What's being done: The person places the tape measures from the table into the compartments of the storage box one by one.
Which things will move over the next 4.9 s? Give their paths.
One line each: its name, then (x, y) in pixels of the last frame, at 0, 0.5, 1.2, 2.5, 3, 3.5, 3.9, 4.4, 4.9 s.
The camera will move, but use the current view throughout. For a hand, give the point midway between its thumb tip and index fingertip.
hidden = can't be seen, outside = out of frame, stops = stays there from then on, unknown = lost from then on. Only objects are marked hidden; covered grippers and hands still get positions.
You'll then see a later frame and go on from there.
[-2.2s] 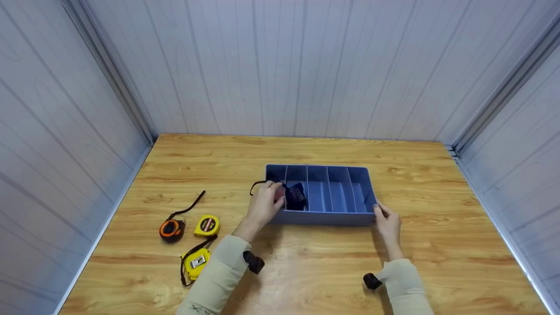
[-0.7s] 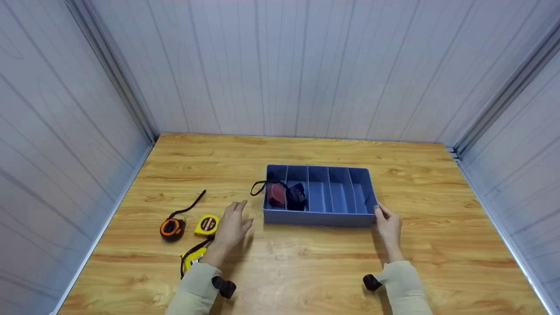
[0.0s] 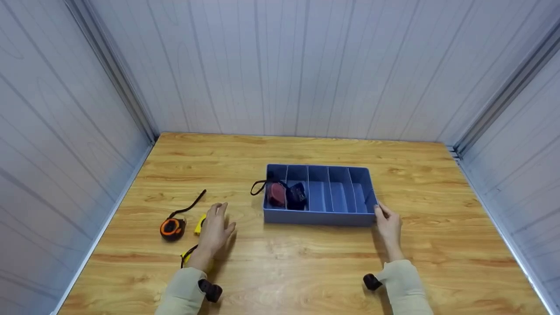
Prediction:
small yellow tape measure with round black label: (203, 224) (203, 224) (211, 224) (212, 219) (218, 217) (227, 215) (236, 214) (249, 212) (263, 211)
left hand: (228, 211) (219, 214) (215, 218) (216, 215) (222, 212) (231, 210) (239, 209) (251, 209) (266, 206)

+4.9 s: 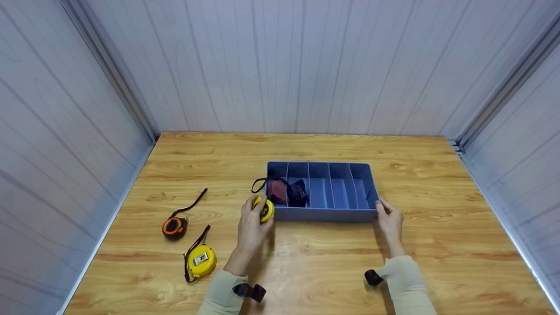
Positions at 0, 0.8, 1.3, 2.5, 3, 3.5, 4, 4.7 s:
small yellow tape measure with round black label: (263, 209) (284, 203) (295, 197) (313, 188) (318, 183) stops
left hand: (267, 204) (287, 198) (298, 193) (317, 185) (321, 181) stops

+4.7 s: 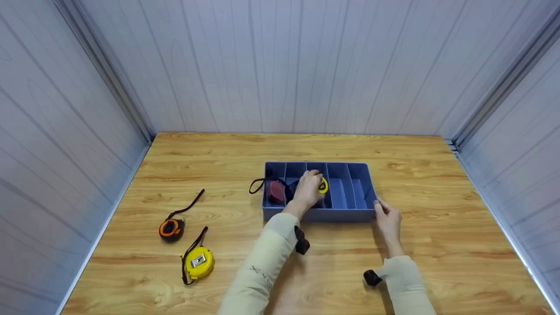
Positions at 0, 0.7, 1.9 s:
small yellow tape measure with round black label: (320, 186) (320, 191) (321, 197)

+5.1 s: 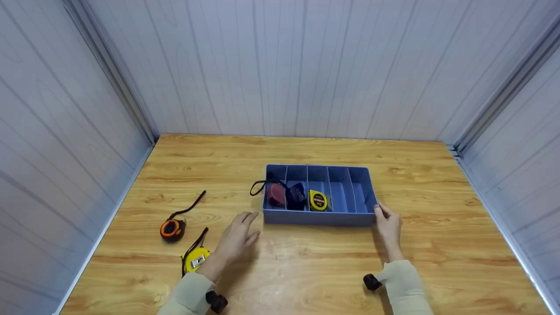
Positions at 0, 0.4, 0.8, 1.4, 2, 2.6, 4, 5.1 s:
large yellow tape measure with black strap: (198, 262) (198, 262) (198, 262) (198, 262) (198, 262) (202, 262) (207, 257) (230, 250)
left hand: (256, 220) (241, 228) (230, 237) (219, 242) (211, 248) (209, 256) (213, 250) (235, 245)

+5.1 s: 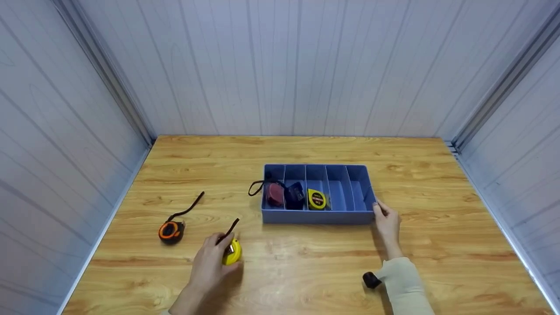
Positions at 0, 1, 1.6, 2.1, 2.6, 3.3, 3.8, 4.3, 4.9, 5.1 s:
large yellow tape measure with black strap: (228, 251) (254, 240) (272, 230) (283, 220) (296, 211) (312, 200) (320, 196) (329, 194) (339, 191) (340, 190)
left hand: (234, 246) (260, 235) (277, 225) (288, 216) (301, 207) (315, 196) (325, 192) (333, 190) (342, 188) (343, 187)

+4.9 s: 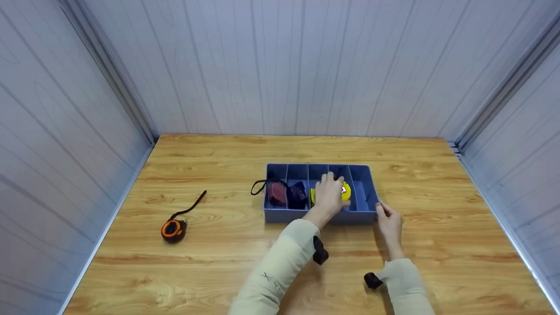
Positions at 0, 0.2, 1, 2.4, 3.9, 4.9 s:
left hand: (345, 188) (346, 187) (347, 185) (347, 198) (333, 178) (307, 172)

